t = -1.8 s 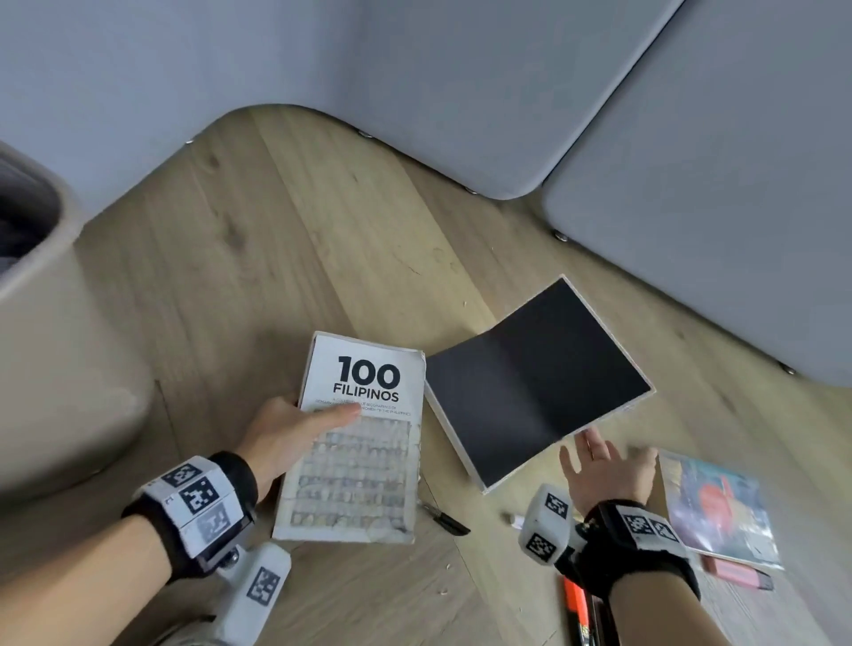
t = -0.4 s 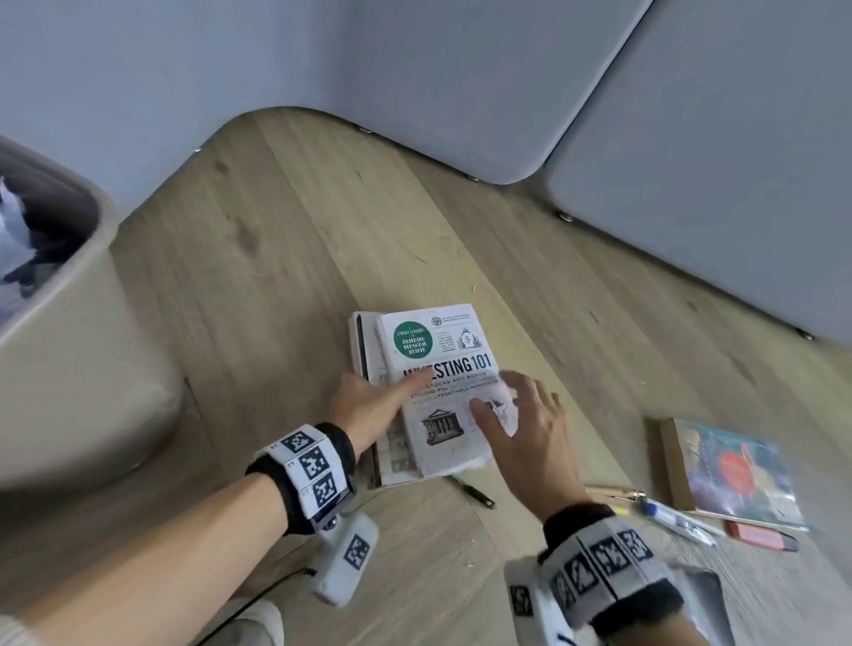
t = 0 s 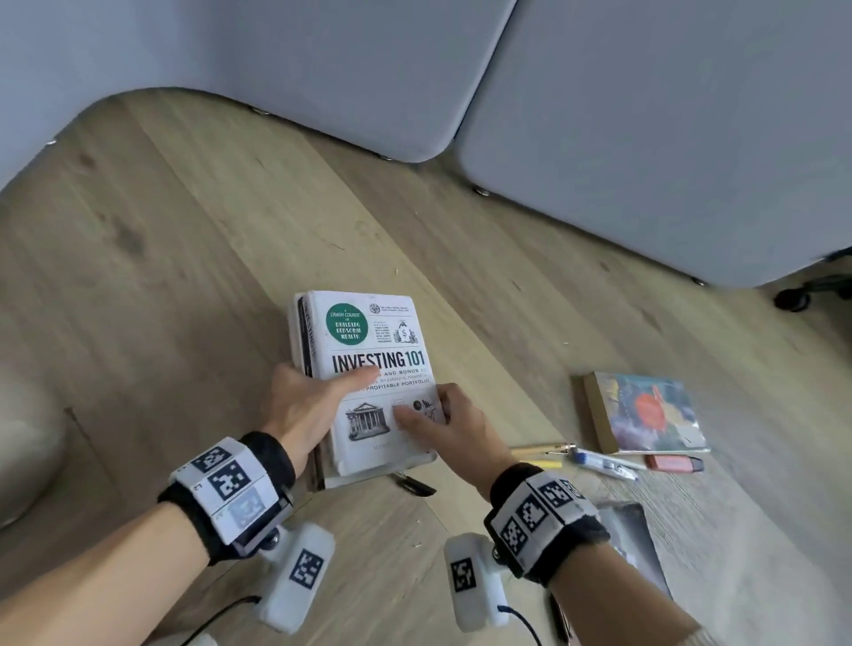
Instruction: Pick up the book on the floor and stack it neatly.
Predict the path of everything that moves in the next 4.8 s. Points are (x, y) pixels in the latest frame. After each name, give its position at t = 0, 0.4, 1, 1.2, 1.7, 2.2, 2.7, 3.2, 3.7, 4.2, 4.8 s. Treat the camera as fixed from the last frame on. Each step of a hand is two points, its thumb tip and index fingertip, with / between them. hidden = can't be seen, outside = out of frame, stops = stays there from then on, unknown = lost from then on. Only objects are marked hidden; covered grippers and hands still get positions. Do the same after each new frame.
white '100 Filipinos' book: (305, 366) (437, 385) (465, 457) (465, 457) (465, 457) (465, 457) (465, 457) (465, 457) (465, 457) (491, 334) (407, 228)
white 'Investing 101' book: (375, 381) (494, 393) (490, 383) (487, 382) (443, 358) (442, 322) (472, 394) (456, 378) (470, 404) (479, 410) (408, 322)
colorful paperback with red circle: (646, 413) (646, 413) (644, 411) (651, 405) (661, 387) (491, 393) (536, 376) (523, 331) (611, 377) (562, 422) (522, 380)
left hand: (377, 375)/(358, 369) (495, 387)/(482, 384) (502, 381)/(452, 369) (491, 376)/(450, 366) (429, 331)/(400, 325) (403, 274)/(409, 290) (471, 362)/(446, 348) (452, 364)/(450, 354) (452, 359)/(454, 375) (477, 420)/(447, 385) (397, 299)/(406, 296)
right hand: (395, 407)/(419, 397) (567, 416)/(562, 431) (619, 407)/(621, 425) (622, 412)/(617, 418) (685, 398)/(669, 399) (503, 419)/(497, 416) (520, 412)/(509, 426) (509, 364)/(479, 384) (648, 366)/(623, 380) (579, 399)/(578, 425) (563, 364)/(550, 385)

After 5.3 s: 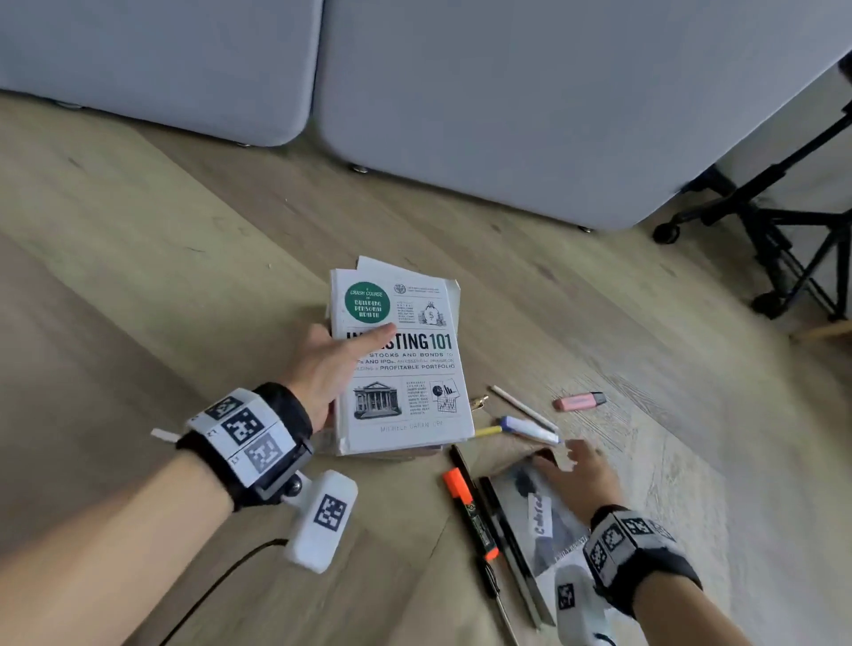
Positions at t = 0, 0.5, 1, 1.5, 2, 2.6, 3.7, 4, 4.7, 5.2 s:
white '100 Filipinos' book: (399, 272) (405, 292) (391, 292) (351, 357) (431, 243) (377, 309) hidden hidden hidden hidden
white 'Investing 101' book: (399, 360) (413, 375) (398, 376) (358, 406) (366, 336) (371, 335) outside hidden hidden hidden
colorful paperback with red circle: hidden hidden hidden hidden (417, 212) (381, 282) outside hidden hidden hidden
gray 'Wuthering Heights' paperback: (543, 530) (545, 533) (497, 355) (402, 351) (429, 343) (361, 342) hidden hidden hidden hidden
white book with dark lettering: (334, 312) (334, 312) (334, 312) (325, 371) (360, 256) (378, 254) hidden hidden hidden hidden
thin white book: hidden hidden hidden hidden hidden (378, 235) outside hidden hidden hidden
left hand: (394, 334)/(387, 327) (415, 346)/(369, 345) (383, 314)/(354, 333) (362, 297)/(346, 311) (413, 355)/(378, 276) (339, 403)/(306, 247) unknown
right hand: (529, 456)/(557, 445) (530, 512)/(549, 526) (510, 339)/(501, 351) (412, 371)/(399, 384) (453, 367)/(416, 349) (366, 399)/(372, 328) unknown

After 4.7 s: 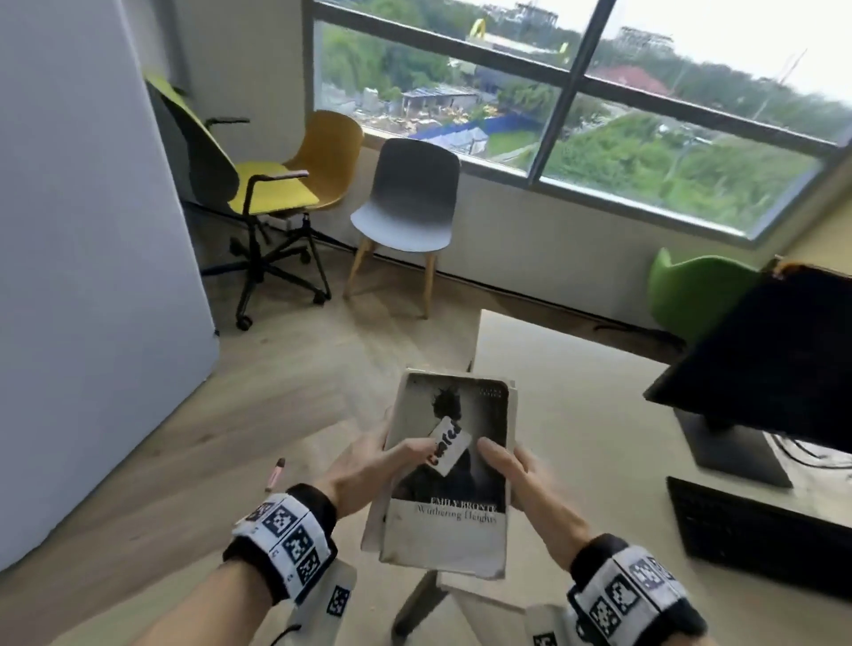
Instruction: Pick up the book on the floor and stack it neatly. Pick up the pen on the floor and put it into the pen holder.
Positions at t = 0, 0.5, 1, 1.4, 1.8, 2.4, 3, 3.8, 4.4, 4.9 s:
white 'Investing 101' book: (381, 498) (580, 478) (587, 460) (600, 469) hidden hidden hidden hidden hidden hidden
gray 'Wuthering Heights' paperback: (449, 473) (680, 483) (673, 457) (683, 454) (675, 455) hidden hidden hidden hidden hidden
white book with dark lettering: hidden hidden (608, 434) (617, 439) (617, 417) hidden hidden hidden hidden hidden
black-capped ballpoint pen: outside outside outside outside outside outside outside (225, 602) (256, 562) (284, 568)
white pen with dark band: outside outside outside outside outside outside outside (218, 589) (242, 572) (283, 566)
silver-white pen: (297, 572) (297, 572) (297, 572) (297, 572) (297, 572) (297, 572) (296, 572) (224, 614) (256, 559) hidden
left hand: (423, 448)/(423, 436) (633, 462)/(602, 468) (642, 449)/(591, 449) (644, 441)/(613, 464) (490, 487)/(485, 497) (157, 629)/(154, 639) outside (225, 621)/(222, 626) (254, 591)/(258, 584) (265, 592)/(262, 589)
right hand: (474, 449)/(464, 430) (667, 459)/(636, 471) (655, 459)/(637, 464) (659, 449)/(648, 454) (567, 442)/(570, 425) (253, 568)/(262, 563) (291, 580)/(294, 564) (214, 602)/(221, 613) (246, 568)/(247, 576) (287, 573)/(297, 575)

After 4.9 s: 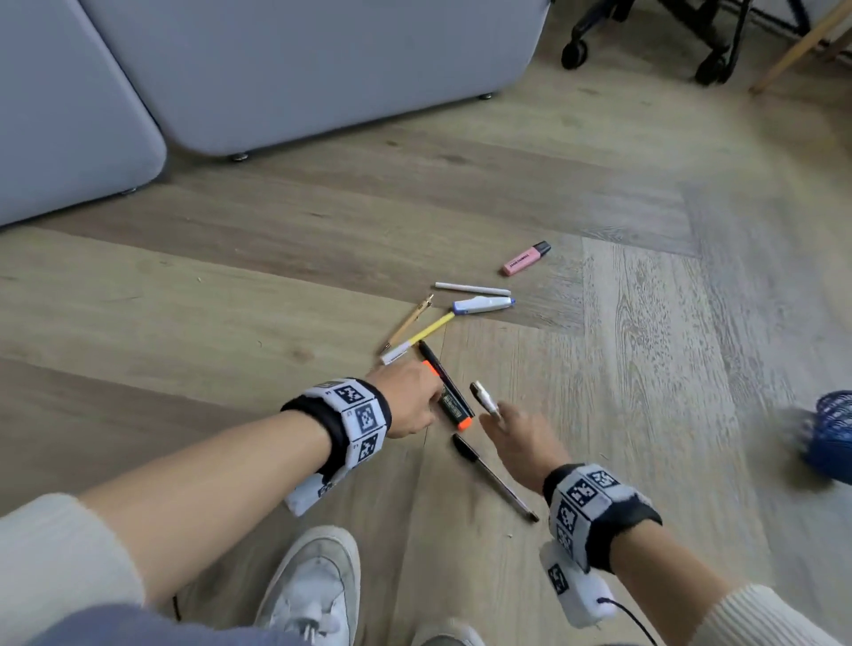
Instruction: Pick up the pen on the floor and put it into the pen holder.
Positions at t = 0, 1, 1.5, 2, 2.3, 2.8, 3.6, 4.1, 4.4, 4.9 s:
black-capped ballpoint pen: (485, 400) (452, 337) (457, 326) (513, 312) (476, 328) hidden hidden hidden hidden hidden
white pen with dark band: (482, 396) (451, 341) (462, 320) (510, 319) (482, 330) hidden hidden hidden hidden hidden
black-capped ballpoint pen: (494, 477) (480, 405) (473, 369) (507, 370) hidden hidden hidden hidden hidden hidden
slim black pen: (446, 378) (444, 355) (453, 331) (502, 330) (466, 343) (421, 359) (453, 373) (443, 314) (545, 312) (563, 287)
orange highlighter: (449, 401) (416, 405) (422, 378) (499, 369) (479, 372) (437, 352) (468, 357) (462, 302) (552, 316) (572, 283)
tan wooden pen: (410, 321) (410, 321) (410, 321) (417, 312) (405, 325) (418, 326) (443, 326) (513, 299) (550, 284) (577, 251)
thin white pen: (471, 289) (471, 289) (471, 289) (471, 289) (471, 289) (471, 289) (471, 289) (471, 289) (481, 289) (512, 279)
left hand: (431, 410)/(430, 402) (426, 377)/(413, 373) (424, 354)/(416, 350) (414, 348)/(400, 324) (405, 355)/(386, 349) (434, 343)/(432, 357) (432, 314)/(419, 338) (457, 281)/(455, 285) (462, 273)/(458, 260) (495, 252)/(491, 258)
right hand: (482, 414)/(496, 432) (447, 367)/(473, 362) (441, 342)/(453, 356) (483, 339)/(488, 351) (456, 367)/(470, 366) (450, 354)/(448, 345) (473, 364)/(467, 317) (462, 314)/(472, 298) (533, 324)/(542, 324) (558, 284)/(571, 285)

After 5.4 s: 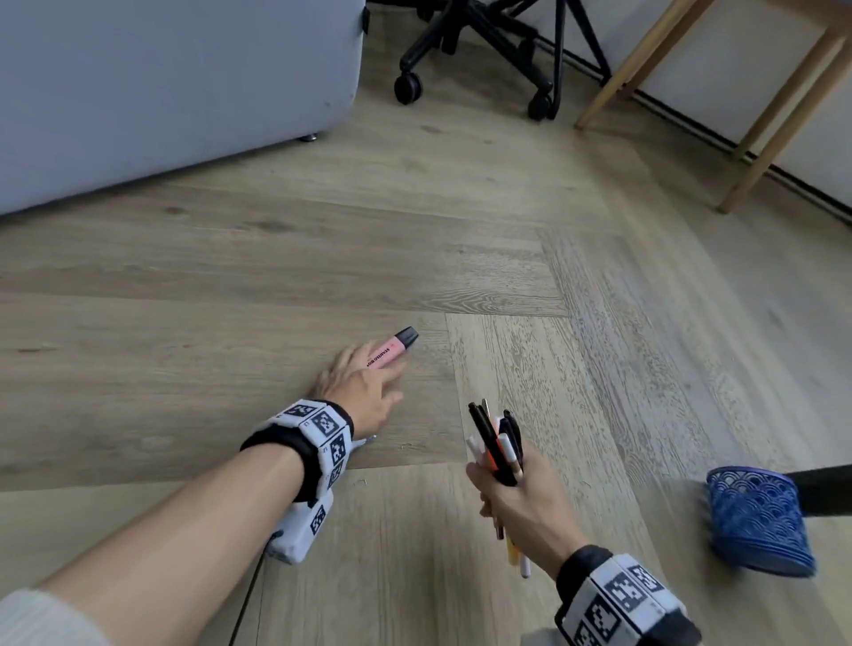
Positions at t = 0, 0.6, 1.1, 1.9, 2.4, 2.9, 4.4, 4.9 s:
slim black pen: (490, 440) (592, 458) (693, 476) (612, 410) (295, 504) hidden hidden hidden
orange highlighter: (494, 456) (568, 475) (582, 462) (611, 436) (392, 498) outside hidden hidden
yellow pen: (511, 543) hidden hidden (605, 504) hidden hidden hidden hidden
tan wooden pen: (483, 421) (545, 468) hidden hidden hidden hidden hidden hidden
pink highlighter: (390, 349) (538, 433) hidden hidden hidden hidden hidden hidden
blue mesh pen holder: (759, 519) (759, 519) (731, 542) (514, 440) (271, 480) (65, 568) hidden hidden
left hand: (399, 390)/(404, 361) (523, 483)/(512, 476) (485, 493)/(471, 484) (515, 525)/(491, 438) (276, 554)/(283, 421) (120, 638)/(143, 474) unknown
right hand: (471, 465)/(487, 481) (526, 429)/(512, 442) (720, 495)/(728, 477) (577, 445)/(588, 444) (410, 444)/(401, 428) (94, 516)/(3, 459) unknown

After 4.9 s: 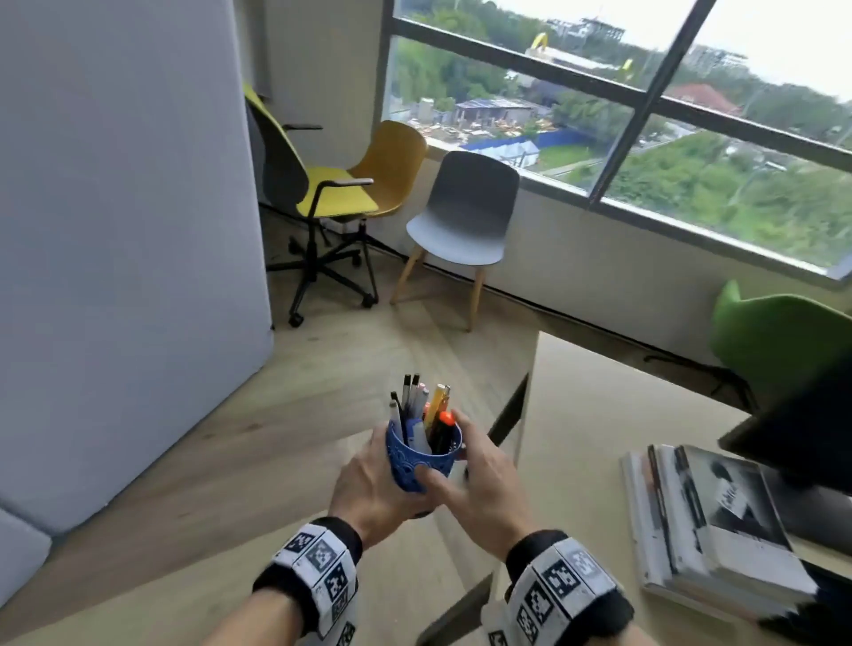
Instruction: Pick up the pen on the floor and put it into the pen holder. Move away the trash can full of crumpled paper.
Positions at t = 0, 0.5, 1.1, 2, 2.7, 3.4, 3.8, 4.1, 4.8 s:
slim black pen: (406, 402) (766, 496) (654, 419) (657, 430) hidden hidden hidden hidden hidden
orange highlighter: (445, 426) (810, 531) (684, 439) (684, 449) hidden hidden hidden hidden hidden
tan wooden pen: (434, 409) (803, 508) (680, 423) (683, 435) hidden hidden hidden hidden hidden
white and blue correction pen: (419, 433) (699, 504) (636, 438) (666, 444) hidden hidden hidden hidden hidden
blue mesh pen holder: (422, 457) (772, 555) (662, 450) (662, 462) hidden hidden hidden hidden hidden
beige trash can of crumpled paper: outside outside outside outside outside outside outside outside (396, 610)
left hand: (434, 494)/(405, 437) (737, 581)/(688, 500) (642, 478)/(614, 425) (546, 559)/(533, 549) outside outside outside outside (347, 636)/(345, 624)
right hand: (408, 468)/(435, 402) (721, 563)/(730, 503) (708, 486)/(706, 460) (610, 551)/(604, 534) outside outside outside outside outside/(425, 626)

